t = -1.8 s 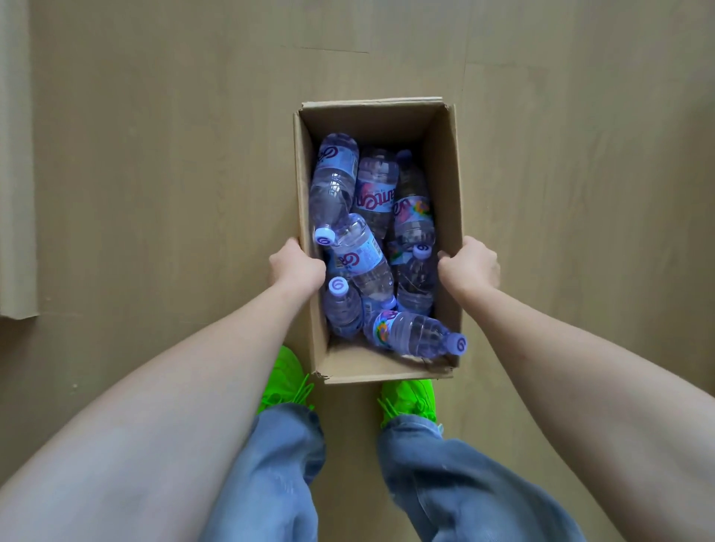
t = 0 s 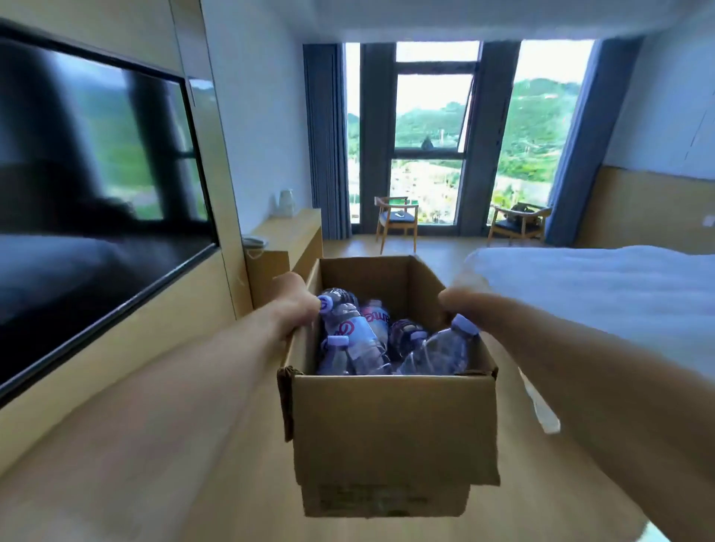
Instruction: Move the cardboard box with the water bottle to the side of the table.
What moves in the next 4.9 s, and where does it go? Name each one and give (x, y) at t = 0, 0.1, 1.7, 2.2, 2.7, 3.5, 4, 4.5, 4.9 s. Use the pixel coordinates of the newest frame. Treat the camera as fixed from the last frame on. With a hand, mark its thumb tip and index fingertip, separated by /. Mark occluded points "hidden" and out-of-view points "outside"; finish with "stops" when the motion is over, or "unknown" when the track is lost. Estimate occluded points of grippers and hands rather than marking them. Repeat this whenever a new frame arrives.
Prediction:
open cardboard box: (385, 380) (386, 338) (390, 199) (390, 187) (378, 186) (364, 213) (349, 245) (341, 269) (342, 276)
left hand: (309, 310)/(302, 307) (314, 272)/(309, 270) (369, 179)/(369, 176) (373, 172)/(372, 170) (362, 172)/(362, 171) (349, 206)/(348, 204) (336, 243)/(336, 240) (334, 269)/(332, 269) (342, 275)/(341, 277)

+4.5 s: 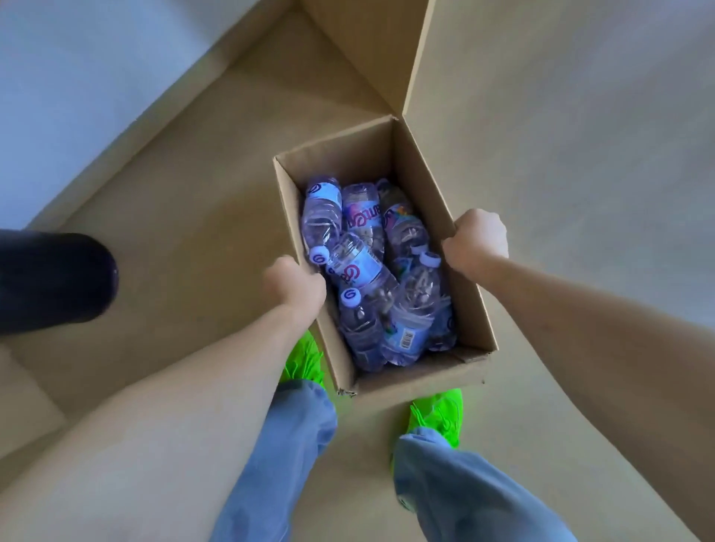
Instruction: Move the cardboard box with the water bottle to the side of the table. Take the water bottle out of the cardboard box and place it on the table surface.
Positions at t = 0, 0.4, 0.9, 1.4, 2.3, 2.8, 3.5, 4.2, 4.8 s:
water bottle with blue label: (362, 270) (362, 270) (362, 270) (362, 270) (400, 283) (396, 279) (478, 237) hidden hidden
water bottle with colorful label: (413, 310) (413, 310) (413, 310) (413, 310) (443, 290) (437, 287) (554, 306) hidden hidden
left hand: (306, 282)/(301, 277) (347, 311)/(343, 310) (359, 287)/(351, 278) (391, 286)/(381, 249) (413, 287)/(410, 255) (396, 290)/(403, 272) (484, 289)/(479, 221) unknown
right hand: (457, 246)/(457, 248) (452, 238)/(455, 242) (450, 272)/(464, 259) (434, 327)/(472, 314) (420, 305)/(466, 299) (425, 297)/(449, 296) (503, 316)/(563, 317) unknown

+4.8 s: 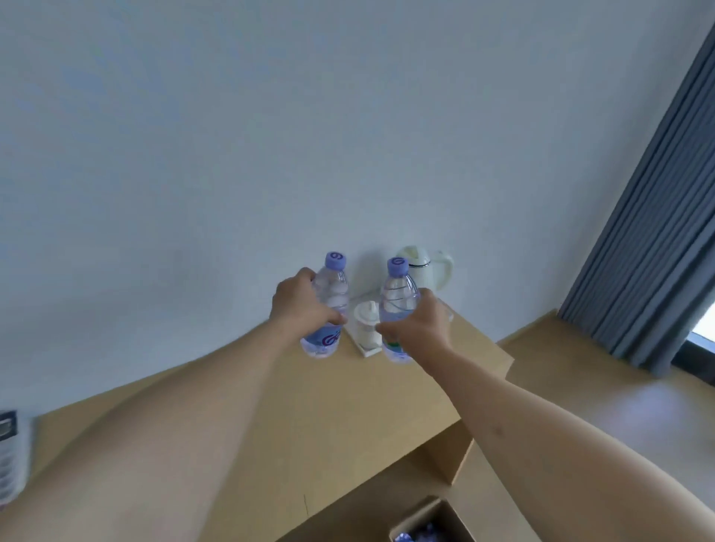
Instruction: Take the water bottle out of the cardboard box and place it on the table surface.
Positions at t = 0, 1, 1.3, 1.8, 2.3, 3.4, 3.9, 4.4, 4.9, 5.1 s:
water bottle with blue label: (326, 306) (129, 369) (112, 373) (120, 359) stops
water bottle with colorful label: (398, 311) (193, 345) (172, 352) (156, 348) (157, 340) stops
left hand: (349, 319)/(319, 287) (148, 367)/(109, 367) (131, 368)/(91, 372) (144, 365)/(101, 355) (133, 381)/(96, 368) (411, 405)/(393, 355) (541, 468)/(536, 411) (509, 528)/(514, 480) outside outside
right hand: (376, 327)/(404, 304) (181, 368)/(196, 339) (160, 374)/(176, 348) (142, 367)/(162, 347) (153, 376)/(189, 344) (423, 424)/(458, 375) (548, 491)/(596, 466) outside outside outside

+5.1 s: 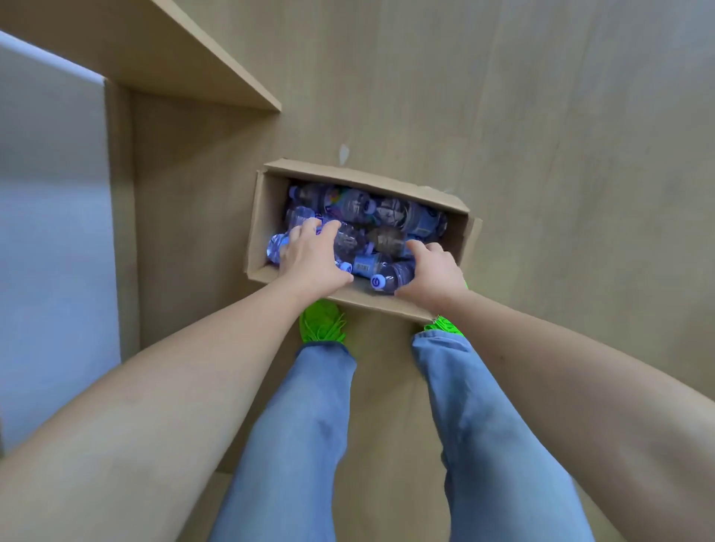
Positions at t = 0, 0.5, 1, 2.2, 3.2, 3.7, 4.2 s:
left hand: (350, 276)/(336, 224) (324, 275)/(339, 257) (322, 267)/(341, 257) unknown
right hand: (399, 292)/(409, 247) (391, 285)/(381, 268) (391, 291)/(387, 270) unknown

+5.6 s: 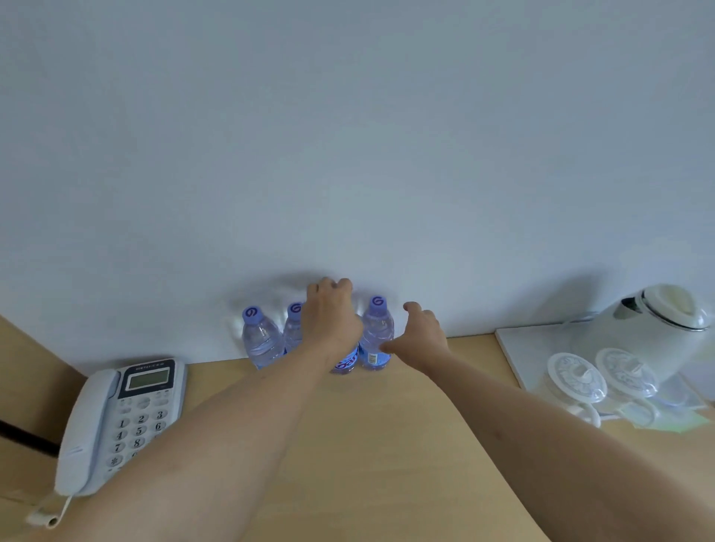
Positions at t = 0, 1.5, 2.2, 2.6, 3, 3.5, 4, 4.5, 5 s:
left hand: (347, 314)/(346, 293) outside outside outside outside outside outside outside outside
right hand: (381, 345)/(405, 307) outside outside outside outside outside outside outside outside

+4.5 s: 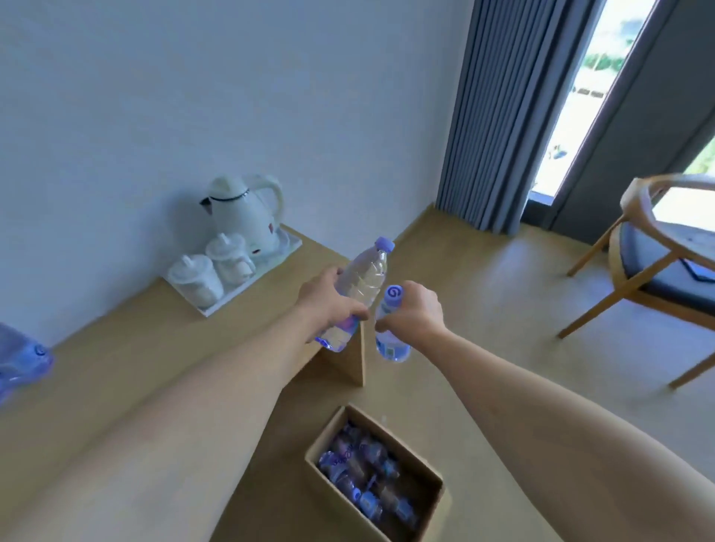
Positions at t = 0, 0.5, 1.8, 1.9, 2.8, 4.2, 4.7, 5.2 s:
water bottle with pink-lettered label: (354, 295) (4, 278) outside outside outside hidden hidden hidden
water bottle with blue label: (392, 324) (132, 325) outside outside outside hidden hidden hidden
left hand: (371, 312)/(354, 281) (65, 295)/outside outside outside outside (402, 322)/(393, 275) (388, 408)/(388, 378) (358, 475)/(360, 452)
right hand: (377, 327)/(399, 309) (119, 323)/(142, 285) outside outside outside (413, 344)/(444, 312) (395, 424)/(422, 411) (366, 489)/(384, 483)

